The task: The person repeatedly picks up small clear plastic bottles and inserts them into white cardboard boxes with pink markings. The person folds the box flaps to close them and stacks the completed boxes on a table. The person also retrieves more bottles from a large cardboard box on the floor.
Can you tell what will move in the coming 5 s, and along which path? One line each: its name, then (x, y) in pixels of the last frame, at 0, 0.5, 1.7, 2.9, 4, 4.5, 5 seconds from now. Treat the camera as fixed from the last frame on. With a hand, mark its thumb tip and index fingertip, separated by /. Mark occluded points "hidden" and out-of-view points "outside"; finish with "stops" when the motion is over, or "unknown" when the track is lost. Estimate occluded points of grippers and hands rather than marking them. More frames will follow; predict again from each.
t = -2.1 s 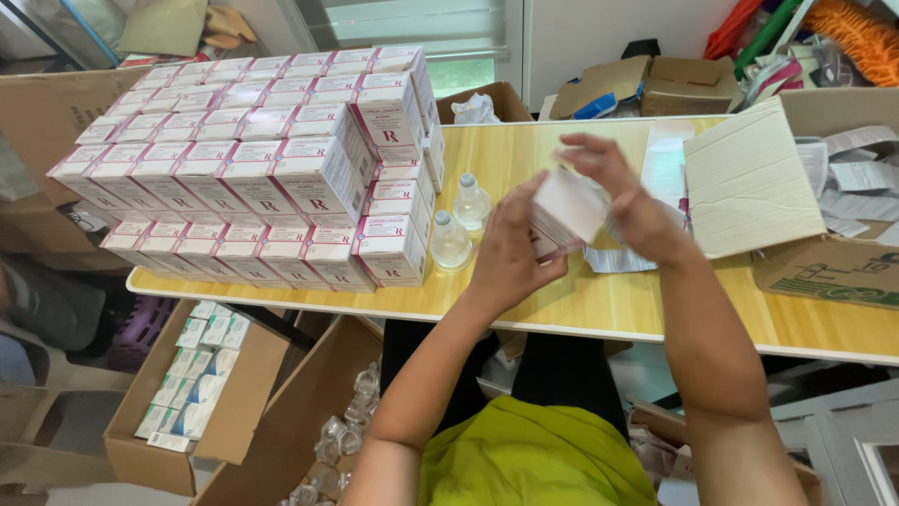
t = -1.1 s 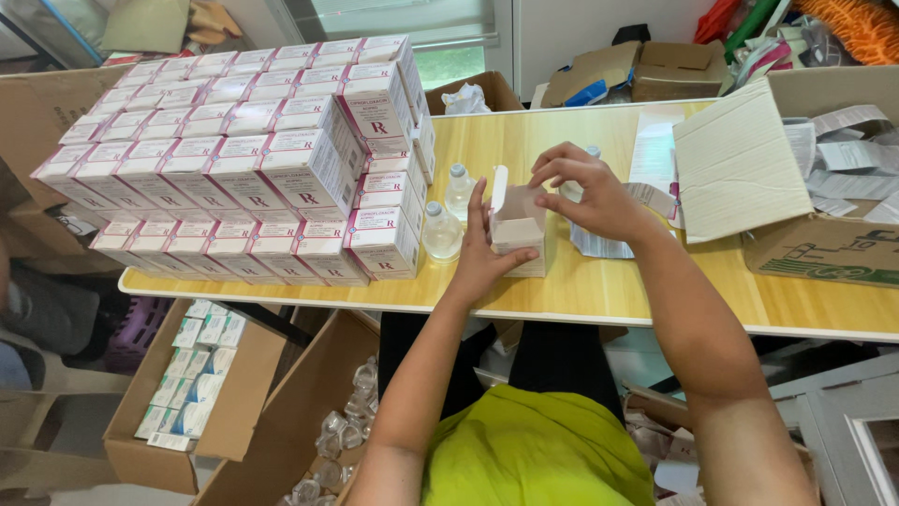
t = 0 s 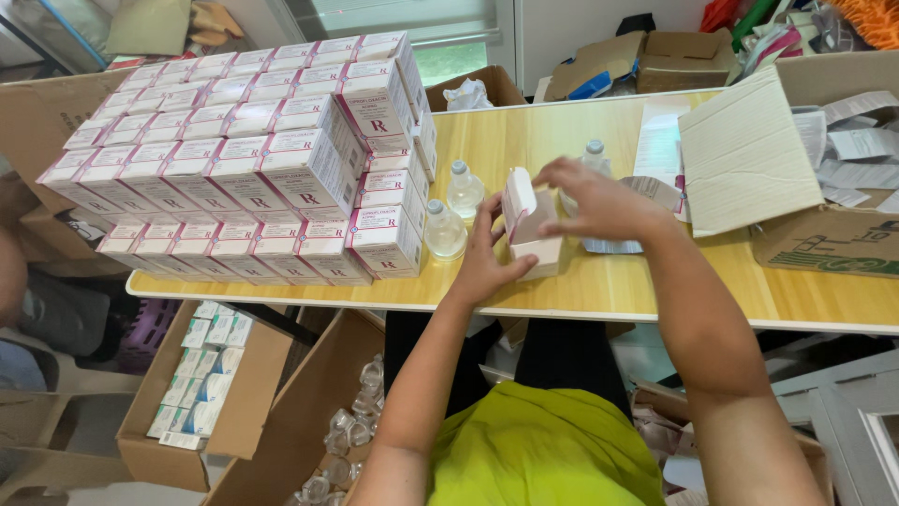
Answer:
clear bottle with grey cap: (590, 166) (583, 168) (538, 176) (512, 210) (526, 234) stops
left hand: (534, 260)/(502, 192) (527, 239)/(485, 186) (529, 239)/(489, 187) (530, 245)/(489, 191) (543, 264)/(505, 201) stops
right hand: (540, 229)/(542, 177) (565, 203)/(610, 106) (532, 200)/(533, 142) (525, 235)/(508, 192) (538, 239)/(522, 212) (569, 269)/(533, 263) (575, 271)/(538, 267)

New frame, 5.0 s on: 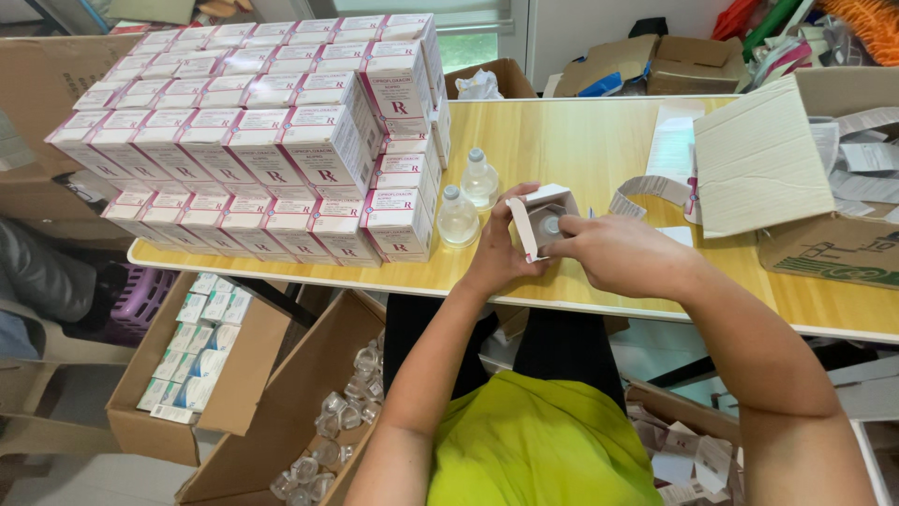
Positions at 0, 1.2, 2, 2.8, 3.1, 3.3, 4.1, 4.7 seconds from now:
white and pink medicine box: (542, 226) (539, 231) (546, 224) (551, 205) (555, 198) (548, 197) (544, 205) (547, 210)
clear bottle with grey cap: (548, 226) hidden (550, 226) (554, 193) (555, 188) (548, 185) hidden hidden
left hand: (557, 259)/(525, 197) (556, 265)/(526, 202) (558, 258)/(523, 193) (530, 211)/(513, 179) (553, 227)/(503, 180) (541, 222)/(498, 186) (540, 216)/(495, 190) (547, 224)/(527, 194)
right hand: (591, 264)/(553, 259) (573, 255)/(542, 235) (591, 231)/(546, 213) (581, 191)/(576, 177) (586, 164)/(596, 181) (579, 167)/(577, 144) (577, 160)/(569, 140) (568, 182)/(568, 176)

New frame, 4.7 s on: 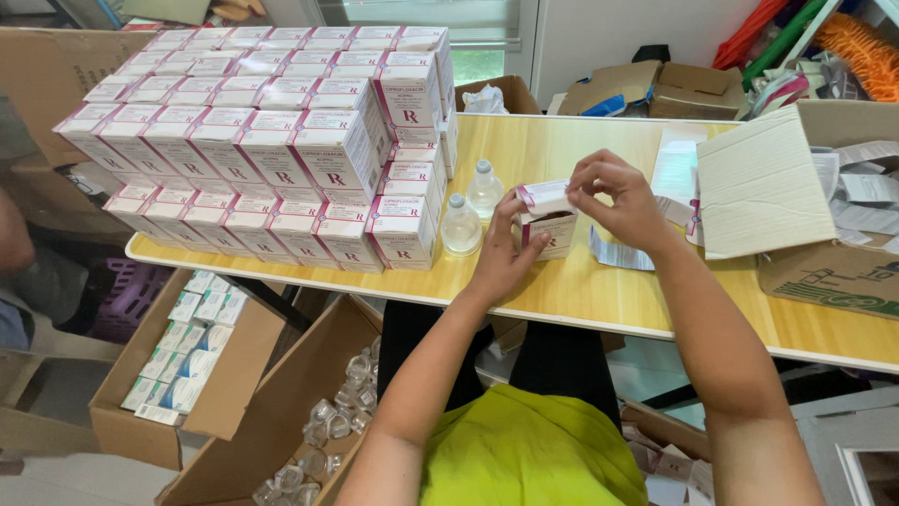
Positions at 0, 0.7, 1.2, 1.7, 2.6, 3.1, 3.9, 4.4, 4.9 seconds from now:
white and pink medicine box: (548, 222) (549, 218) (463, 104) (417, 120) (421, 130) (399, 125) stops
clear bottle with grey cap: (485, 190) (485, 190) (485, 190) (485, 190) (485, 190) (485, 190) (566, 203) (583, 208) (572, 187)
curled printed paper strip: (671, 209) (671, 209) hidden hidden hidden (631, 212) (602, 185) (607, 222) (560, 209)
printed paper strip: (620, 253) (620, 253) (620, 253) (620, 253) (620, 253) (620, 253) (644, 252) (648, 268) (648, 268)
left hand: (548, 236)/(529, 205) (551, 244)/(537, 212) (470, 132)/(446, 86) (404, 138)/(408, 75) (423, 132)/(452, 66) (623, 244)/(608, 198) (558, 191)/(570, 188) (581, 240)/(575, 178) (572, 221)/(545, 163)
right hand: (570, 195)/(570, 189) (560, 235)/(555, 210) (568, 206)/(567, 160) (563, 214)/(560, 183) (571, 213)/(567, 186) (646, 175)/(638, 173) (613, 177)/(616, 180) (598, 190)/(585, 180) (570, 214)/(588, 171)

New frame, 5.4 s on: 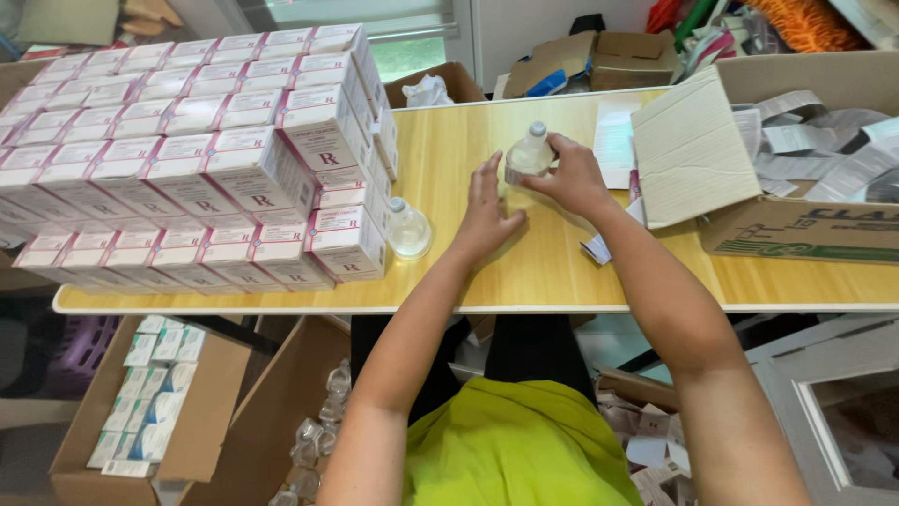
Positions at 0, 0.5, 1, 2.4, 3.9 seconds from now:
clear bottle with grey cap: (530, 155) (538, 174) (521, 187) stops
curled printed paper strip: (520, 177) (526, 195) stops
white and pink medicine box: (615, 142) (615, 142) (615, 125) (459, 101) (499, 234)
left hand: (522, 215)/(497, 150) (513, 209)/(501, 153) (513, 215)/(501, 155) (538, 159)/(425, 102) (513, 240)/(492, 174)
right hand: (522, 180)/(539, 144) (531, 204)/(547, 156) (586, 155)/(621, 121) (532, 168)/(537, 142) (581, 151)/(563, 107)

